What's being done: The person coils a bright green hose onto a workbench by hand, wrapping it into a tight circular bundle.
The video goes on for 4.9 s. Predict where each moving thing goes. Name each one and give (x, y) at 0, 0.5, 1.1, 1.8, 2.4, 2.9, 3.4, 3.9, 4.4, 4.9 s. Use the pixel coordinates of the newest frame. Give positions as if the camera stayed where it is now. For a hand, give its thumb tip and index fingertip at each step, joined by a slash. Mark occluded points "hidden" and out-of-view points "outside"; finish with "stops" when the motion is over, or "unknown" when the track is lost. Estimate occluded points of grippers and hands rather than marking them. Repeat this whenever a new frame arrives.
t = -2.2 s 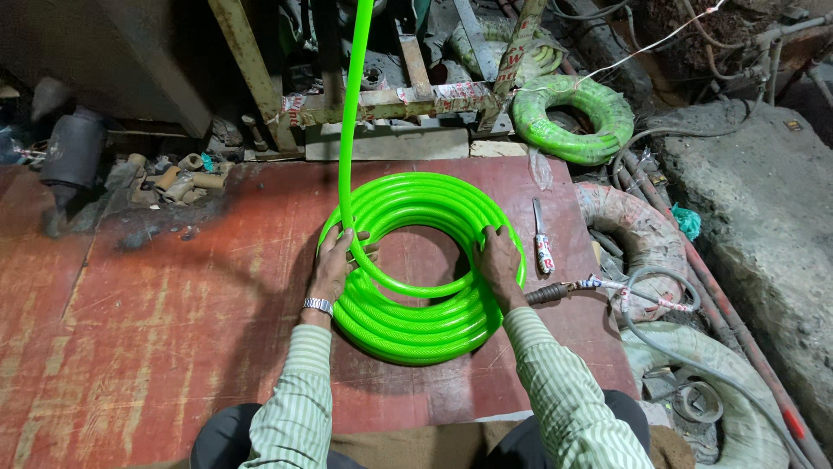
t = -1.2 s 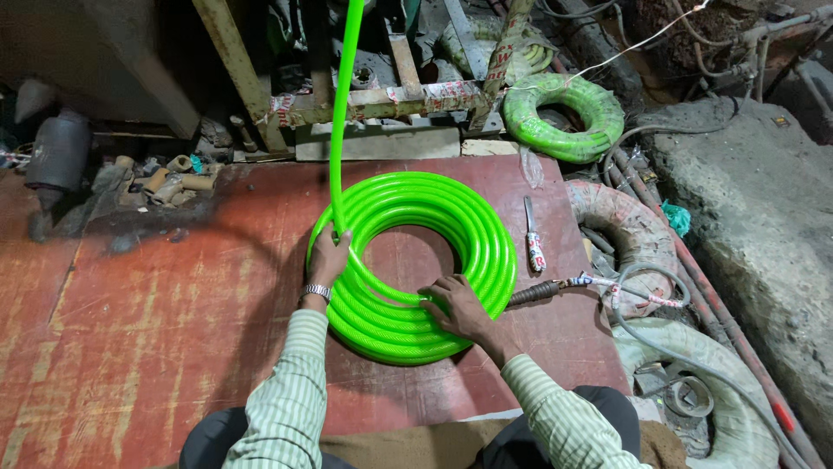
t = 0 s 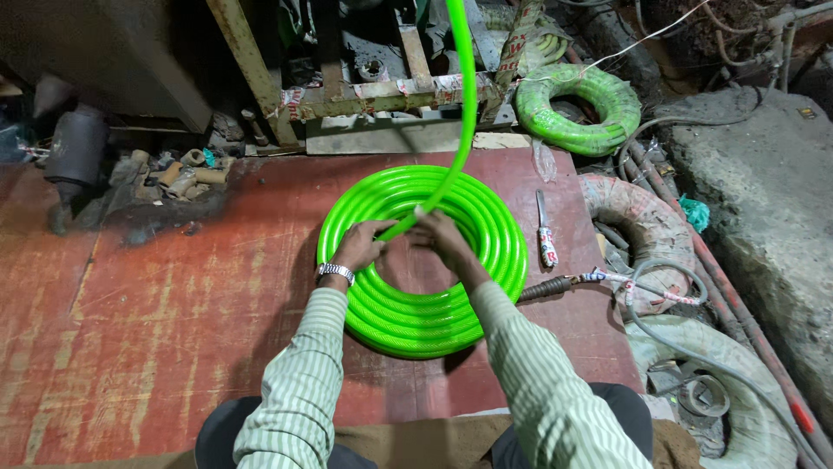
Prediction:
left hand: (384, 242)/(397, 219) (376, 243)/(378, 220) (370, 245)/(378, 220) (374, 247)/(378, 228) (371, 246)/(384, 229) (372, 244)/(381, 228) (353, 233)/(365, 216) (372, 257)/(379, 231) (414, 285)/(406, 289) (417, 289)/(408, 294)
right hand: (415, 211)/(412, 211) (552, 63)/(561, 46) (488, 115)/(495, 103) (497, 164)/(512, 152) (478, 192)/(489, 177) (481, 216)/(493, 203) (484, 233)/(501, 218) (481, 252)/(497, 236) (478, 260)/(490, 244) (478, 270)/(483, 251)

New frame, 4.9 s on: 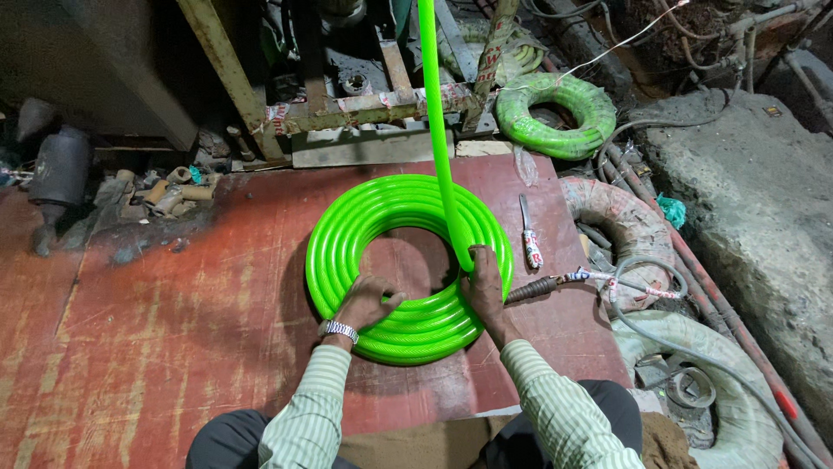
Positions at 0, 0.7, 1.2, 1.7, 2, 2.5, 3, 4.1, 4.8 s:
left hand: (406, 292)/(397, 298) (392, 136)/(379, 125) (349, 176)/(346, 166) (337, 201)/(337, 193) (339, 216)/(337, 203) (345, 238)/(340, 222) (326, 217)/(300, 204) (367, 239)/(378, 206) (357, 249)/(358, 212)
right hand: (465, 271)/(469, 252) (467, 278)/(464, 263) (458, 265)/(465, 247) (470, 261)/(475, 236) (462, 248)/(476, 242) (462, 258)/(472, 243) (457, 258)/(473, 239) (424, 230)/(435, 215) (508, 22)/(512, 16)

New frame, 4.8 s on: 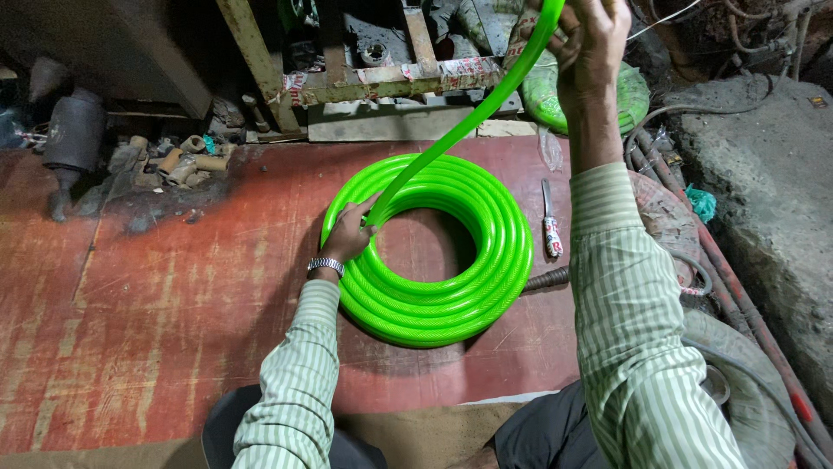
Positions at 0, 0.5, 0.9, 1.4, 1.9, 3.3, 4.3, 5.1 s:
left hand: (376, 230)/(379, 191) (368, 231)/(360, 199) (367, 230)/(362, 203) (370, 231)/(370, 208) (370, 231)/(372, 211) (395, 160)/(391, 148) (459, 71)/(438, 52) (412, 124)/(398, 106)
right hand: outside (495, 51)/(504, 36) (500, 83)/(512, 74) (504, 117)/(519, 99) (491, 145)/(507, 127) (477, 205)/(498, 198) (471, 245)/(481, 234) (486, 257)/(476, 246)

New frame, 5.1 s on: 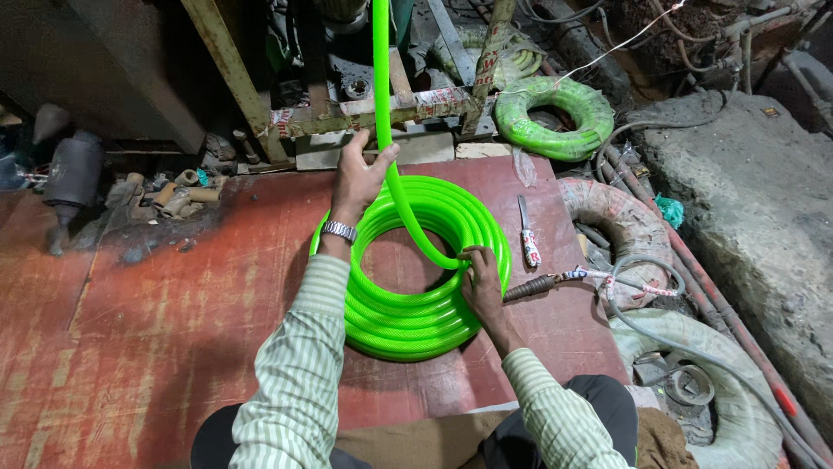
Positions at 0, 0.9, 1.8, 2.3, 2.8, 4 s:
left hand: (392, 147)/(379, 132) (373, 197)/(359, 172) (376, 239)/(364, 217) (370, 260)/(357, 238) (369, 273)/(358, 252) (343, 236)/(324, 223)
right hand: (470, 267)/(459, 257) (471, 235)/(478, 221) (474, 246)/(478, 229) (470, 255)/(477, 238) (462, 274)/(479, 248) (423, 310)/(421, 301)

